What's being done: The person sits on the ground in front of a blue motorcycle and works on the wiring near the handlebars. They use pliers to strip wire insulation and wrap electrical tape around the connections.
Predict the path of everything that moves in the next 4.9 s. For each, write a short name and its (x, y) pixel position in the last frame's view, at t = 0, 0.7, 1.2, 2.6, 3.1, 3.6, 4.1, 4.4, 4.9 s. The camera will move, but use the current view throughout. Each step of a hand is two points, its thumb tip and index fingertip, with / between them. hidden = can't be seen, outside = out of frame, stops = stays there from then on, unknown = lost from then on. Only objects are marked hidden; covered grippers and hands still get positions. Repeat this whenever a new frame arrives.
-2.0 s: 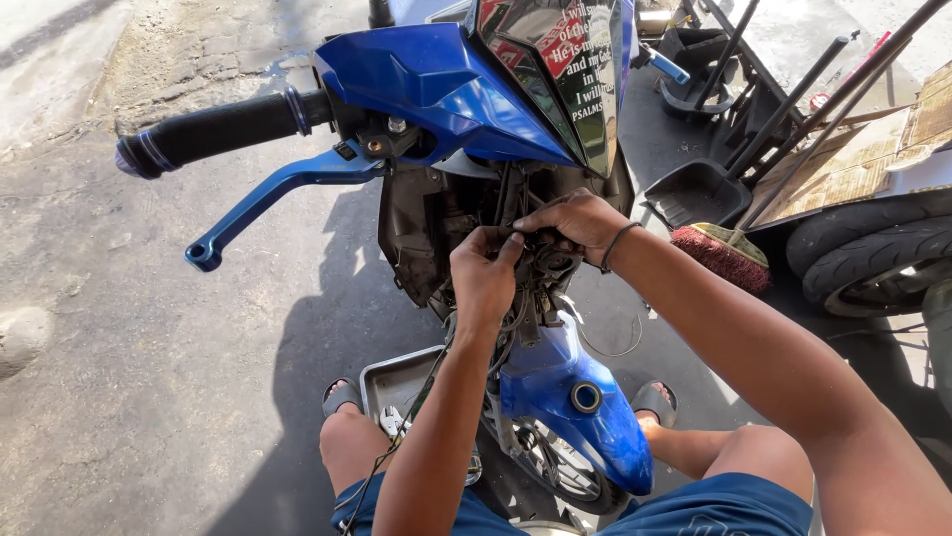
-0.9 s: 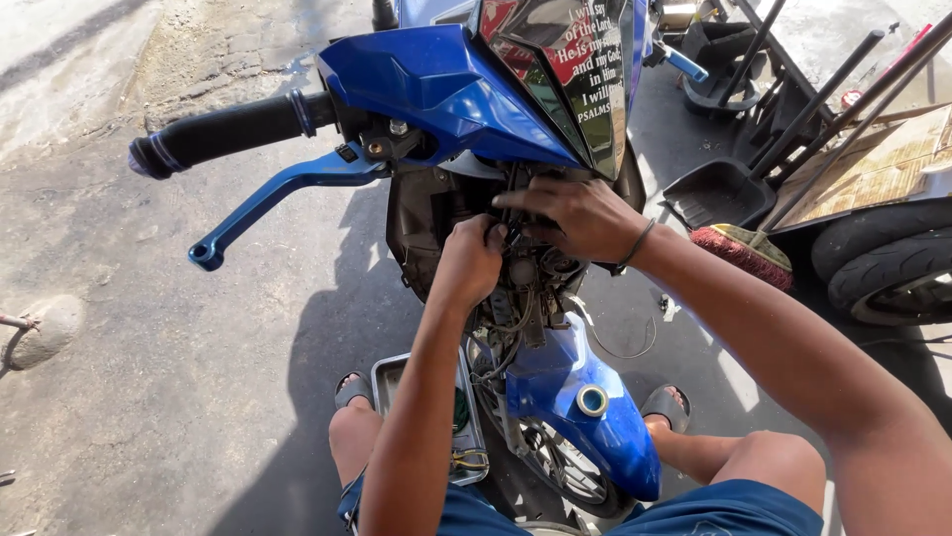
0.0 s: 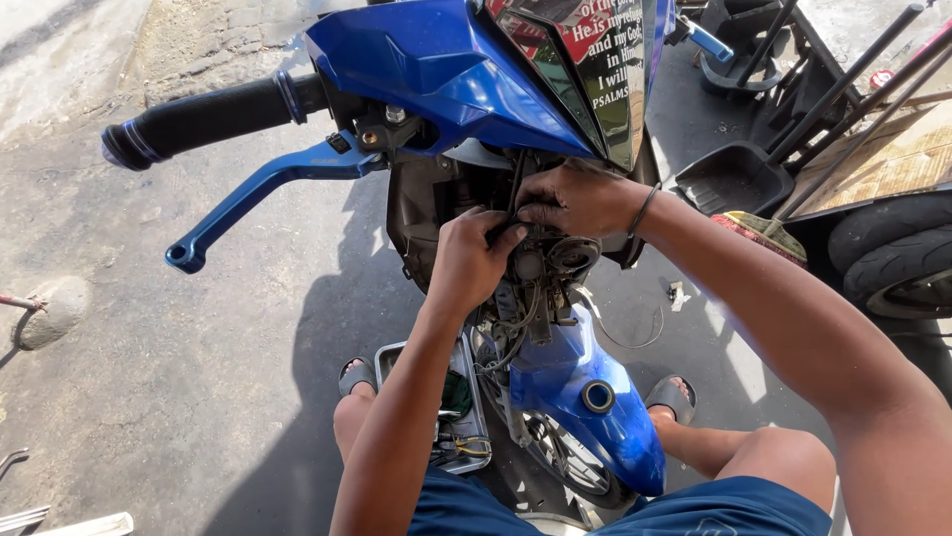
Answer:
bundle of thin wires: (513, 226) (514, 226) (510, 235) (504, 246) (502, 252) (508, 238) (498, 250) (510, 235) (505, 243)
left hand: (518, 220)/(511, 215) (531, 234)/(520, 221) (509, 218)/(514, 217) (512, 227)/(512, 225) (517, 231)/(513, 229) (518, 237)/(513, 237) (522, 229)/(507, 220) (514, 238)/(506, 220) (528, 237)/(519, 226)
right hand: (515, 208)/(507, 210) (522, 219)/(512, 216) (521, 221)/(509, 217) (519, 225)/(506, 215) (520, 230)/(504, 222) (522, 231)/(509, 227) (517, 212)/(502, 195) (515, 214)/(499, 198) (525, 222)/(508, 215)

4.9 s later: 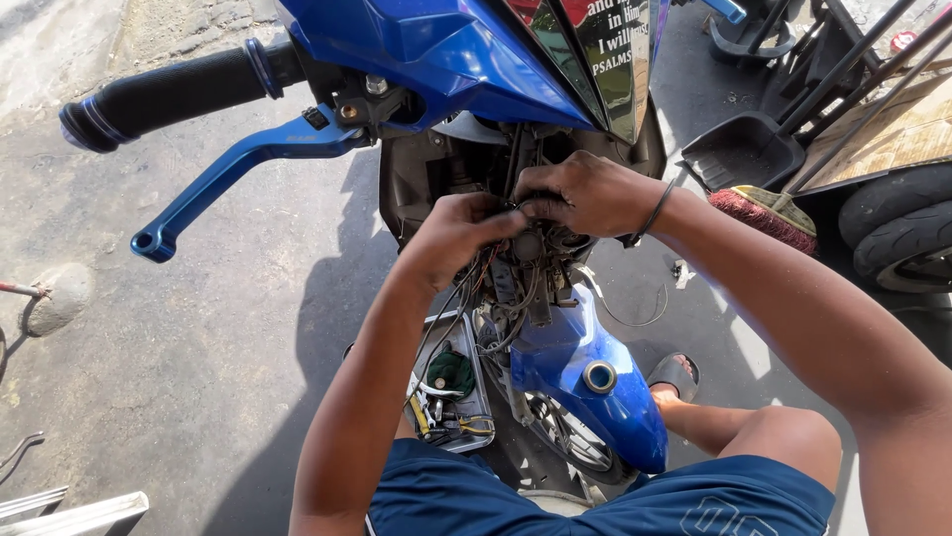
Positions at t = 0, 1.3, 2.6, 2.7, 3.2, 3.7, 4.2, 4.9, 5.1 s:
left hand: (524, 220)/(516, 208) (527, 227)/(511, 215) (526, 233)/(513, 213) (513, 224)/(515, 218) (506, 216)/(508, 216) (528, 239)/(524, 234) (513, 239)/(504, 222) (514, 231)/(519, 233) (515, 232)/(517, 230)
right hand: (521, 204)/(504, 197) (520, 208)/(505, 196) (518, 219)/(503, 209) (522, 217)/(505, 212) (516, 216)/(496, 209) (523, 217)/(505, 214) (521, 220)/(509, 213) (525, 235)/(504, 229) (525, 237)/(503, 225)

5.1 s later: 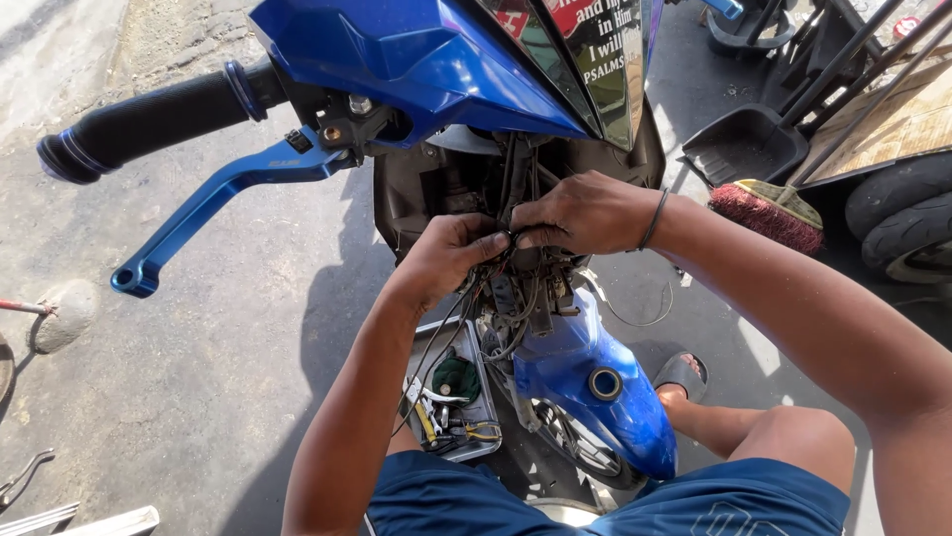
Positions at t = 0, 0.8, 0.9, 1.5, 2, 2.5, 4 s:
left hand: (510, 237)/(513, 234) (509, 258)/(497, 244) (509, 253)/(493, 242) (516, 258)/(501, 237) (509, 253)/(507, 239) (510, 251)/(509, 236) (518, 255)/(504, 235)

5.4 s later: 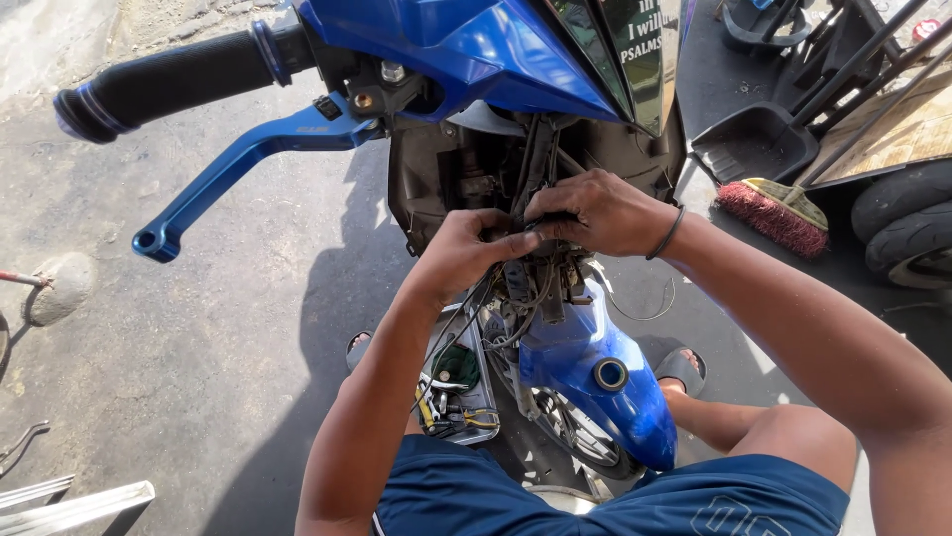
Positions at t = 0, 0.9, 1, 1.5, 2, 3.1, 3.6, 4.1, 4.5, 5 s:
roll of black electrical tape: (610, 374) (610, 374) (610, 374) (610, 374) (614, 382) (644, 423) (637, 427) (636, 424) (640, 430) (641, 432)
bundle of thin wires: (510, 238) (504, 255) stops
small scrap of black tape: hidden (576, 386) (581, 380) (572, 344) hidden (594, 347) stops
left hand: (536, 236)/(530, 230) (577, 392)/(575, 369) (586, 386)/(584, 367) (574, 351)/(574, 331) (596, 389)/(633, 370) (639, 427)/(646, 400) (634, 431)/(646, 401) (635, 445)/(637, 392) (634, 449)/(631, 416) (629, 441)/(628, 422)
right hand: (526, 229)/(513, 220) (525, 235)/(523, 228) (525, 235)/(523, 229) (528, 237)/(527, 237) (524, 247)/(518, 196) (652, 446)/(651, 408) (651, 451)/(644, 416) (648, 453)/(646, 418) (648, 457)/(641, 420) (652, 463)/(638, 429)

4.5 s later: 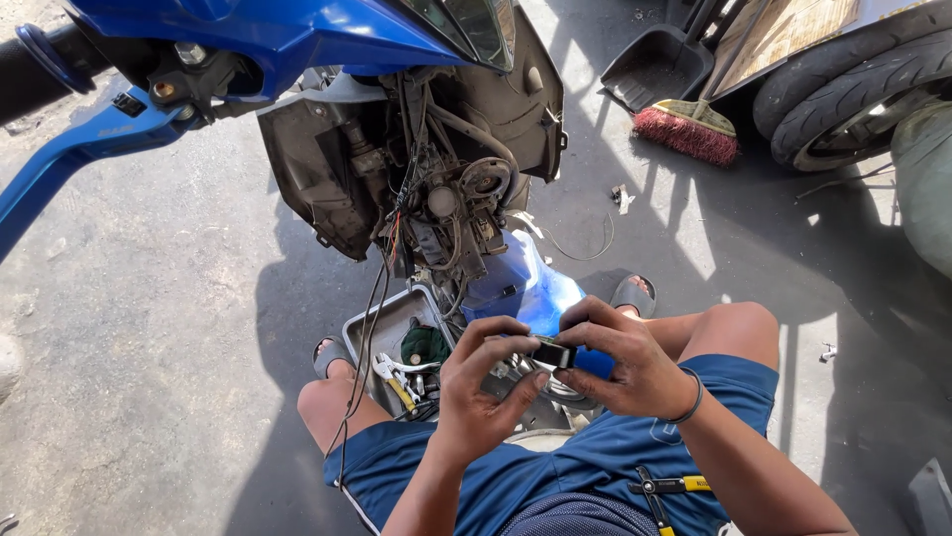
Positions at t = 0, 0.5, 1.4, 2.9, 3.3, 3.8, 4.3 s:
roll of black electrical tape: (552, 354) (553, 356) (565, 377) (592, 405) (588, 402) (603, 389) (599, 372)
left hand: (543, 372)/(534, 342) (539, 366)/(533, 349) (555, 401)/(557, 386) (571, 413)/(567, 401) (557, 416)/(552, 409) (559, 403)/(569, 391) (575, 416)/(560, 347)
right hand: (559, 376)/(549, 344) (561, 380)/(549, 354) (586, 374)/(546, 364) (579, 379)/(570, 400) (577, 374)/(558, 397) (590, 367)/(572, 391) (594, 349)/(560, 358)

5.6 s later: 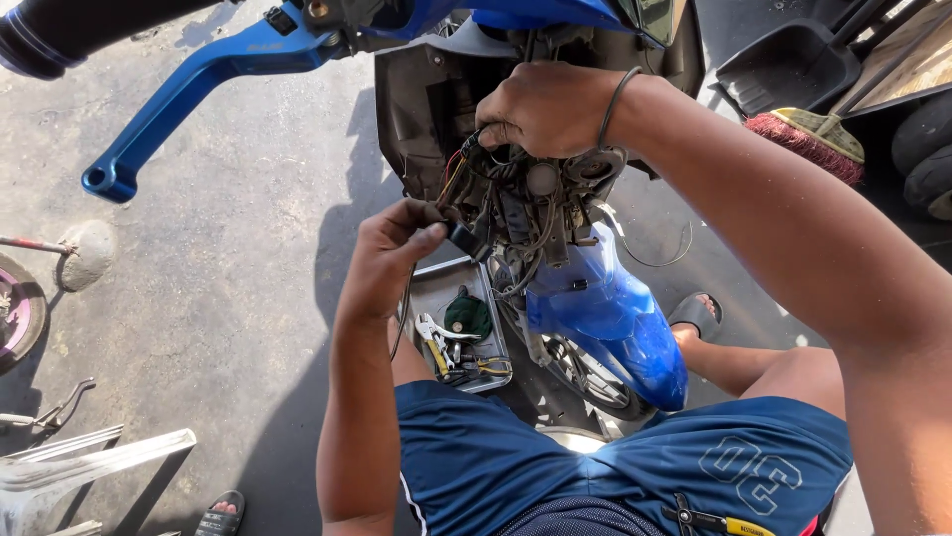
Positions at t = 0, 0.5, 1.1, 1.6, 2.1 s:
roll of black electrical tape: (464, 238) (525, 180) (525, 178) (528, 179) (498, 173)
bundle of thin wires: (461, 164) (489, 151) (494, 153) (493, 156) (482, 160)
left hand: (443, 231)/(444, 222) (491, 174)/(489, 171) (488, 161)/(478, 158) (496, 160)/(501, 149) (511, 175)/(501, 156)
right hand: (484, 143)/(499, 145) (498, 146)/(519, 145) (501, 160)/(500, 148) (497, 161)/(508, 149) (489, 151)/(512, 136)

